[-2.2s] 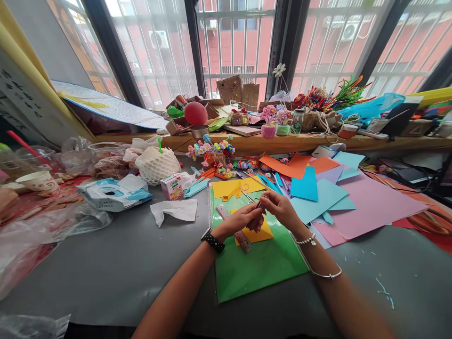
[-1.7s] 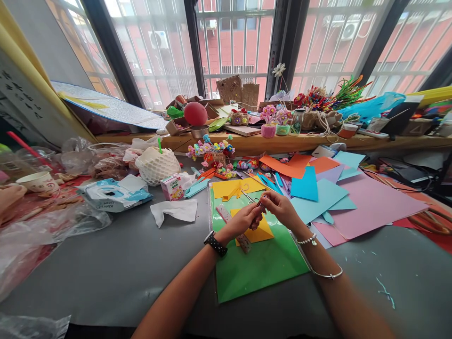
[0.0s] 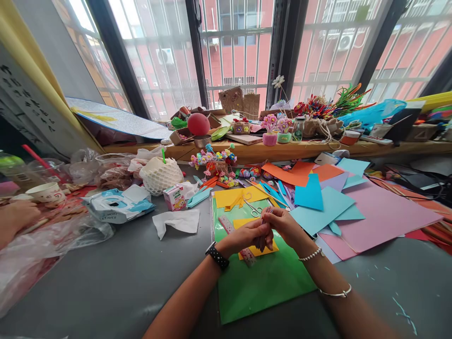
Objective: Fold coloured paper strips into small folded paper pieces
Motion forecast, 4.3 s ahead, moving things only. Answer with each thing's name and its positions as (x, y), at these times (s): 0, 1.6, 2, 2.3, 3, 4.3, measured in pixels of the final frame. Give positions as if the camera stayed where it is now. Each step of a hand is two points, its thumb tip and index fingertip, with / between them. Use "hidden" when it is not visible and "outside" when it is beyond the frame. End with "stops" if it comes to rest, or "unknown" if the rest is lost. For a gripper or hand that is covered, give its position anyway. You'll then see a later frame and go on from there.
bunch of folded purple paper strips: (266, 222) (248, 203) (248, 205) (244, 200) (256, 229) (237, 216)
left hand: (269, 225)/(268, 237) (254, 208)/(268, 211) (257, 211)/(269, 215) (251, 205)/(263, 216) (262, 222)/(256, 235) (239, 214)/(238, 220)

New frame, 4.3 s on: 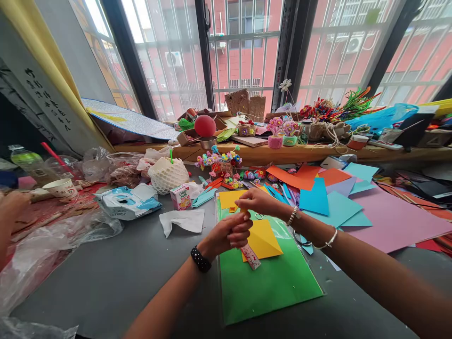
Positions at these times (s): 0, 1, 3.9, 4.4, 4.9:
bunch of folded purple paper strips: (242, 217) (247, 226) (211, 197) (205, 197) (198, 193)
left hand: (245, 215)/(244, 221) (257, 227)/(244, 235) (223, 197)/(223, 205) (219, 197)/(218, 203) (213, 192)/(212, 197)
right hand: (237, 203)/(251, 209) (241, 217)/(256, 222) (230, 194)/(216, 195) (222, 178)/(217, 178) (212, 177)/(207, 171)

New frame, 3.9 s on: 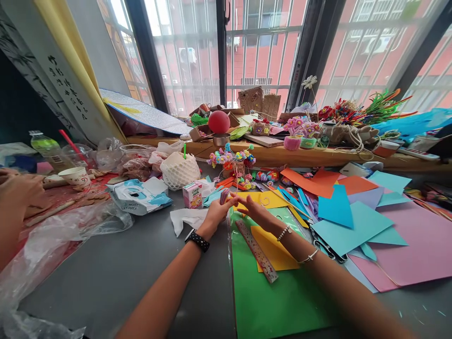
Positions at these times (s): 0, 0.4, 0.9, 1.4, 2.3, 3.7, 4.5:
bunch of folded purple paper strips: (225, 197) (218, 197) (212, 191) (211, 178) (250, 203) hidden (230, 196)
large black-handled scissors: (319, 241) (319, 241) (319, 241) (319, 241) (319, 241) (321, 230) (305, 247)
left hand: (238, 198)/(237, 206) (234, 197)/(232, 203) (228, 191)/(225, 197) (225, 177)/(222, 184) (267, 208)/(259, 214) unknown
right hand: (248, 196)/(230, 195) (236, 177)/(230, 176) (225, 175)/(219, 169) (242, 179)/(243, 174) (271, 189)/(273, 189) (320, 228)/(323, 236) (310, 263)/(296, 259)

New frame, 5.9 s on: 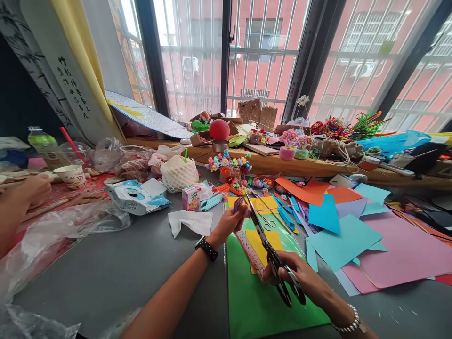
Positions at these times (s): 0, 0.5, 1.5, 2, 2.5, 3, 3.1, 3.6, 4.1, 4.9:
bunch of folded purple paper strips: (238, 204) (238, 204) (240, 206) (239, 205) (239, 205) (236, 205) (237, 205) (237, 204) (235, 204) (230, 198)
large black-handled scissors: (269, 250) (266, 247) (265, 244) (263, 245) (263, 245) (259, 242) (259, 242) (261, 241) (258, 244) (281, 232)
left hand: (247, 206)/(243, 217) (246, 206)/(242, 217) (248, 208)/(244, 218) (247, 206)/(243, 218) (246, 206)/(243, 217) (246, 205)/(241, 217) (245, 205)/(241, 218) (245, 204)/(241, 217) (245, 203)/(239, 217) (239, 198)/(235, 208)
right hand: (277, 270)/(269, 279) (269, 267)/(265, 275) (276, 253)/(271, 276) (263, 259)/(268, 273) (268, 256)/(263, 274) (260, 256)/(265, 271) (259, 256)/(264, 270) (268, 255)/(264, 269) (257, 258)/(260, 269) (280, 246)/(290, 256)

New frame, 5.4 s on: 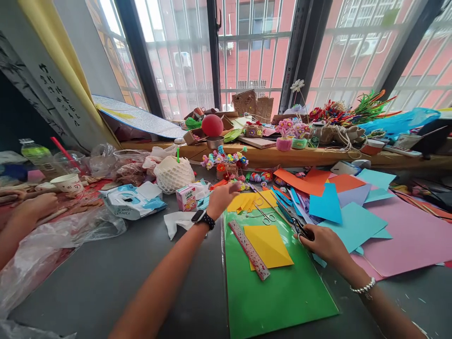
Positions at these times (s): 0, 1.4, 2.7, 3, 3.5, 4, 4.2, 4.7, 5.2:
bunch of folded purple paper strips: (234, 187) hidden (233, 199) (234, 200) (241, 204) (242, 204) (236, 200) (239, 202) (239, 203)
large black-handled scissors: (295, 222) (306, 232) stops
small silver scissors: (266, 216) (266, 216) (271, 207) (266, 199) (261, 201) (270, 195) (260, 202) (255, 207) (254, 207)
right hand: (298, 233)/(304, 237) (260, 202)/(258, 202) (275, 216)/(277, 219) (267, 205)/(268, 206) (256, 207)/(255, 211) (265, 198)/(261, 204) (260, 209)/(253, 220) (253, 219)/(252, 227) (251, 216)/(251, 225)

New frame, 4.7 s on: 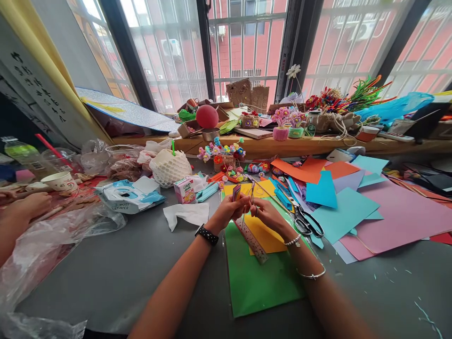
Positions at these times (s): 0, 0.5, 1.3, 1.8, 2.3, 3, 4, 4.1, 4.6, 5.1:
small silver scissors: (252, 197) (251, 197) (252, 196) (260, 192) (252, 197) stops
right hand: (251, 208)/(250, 216) (249, 205)/(249, 214) (248, 204)/(253, 217) (262, 195)/(257, 210) (249, 208)/(252, 215) stops

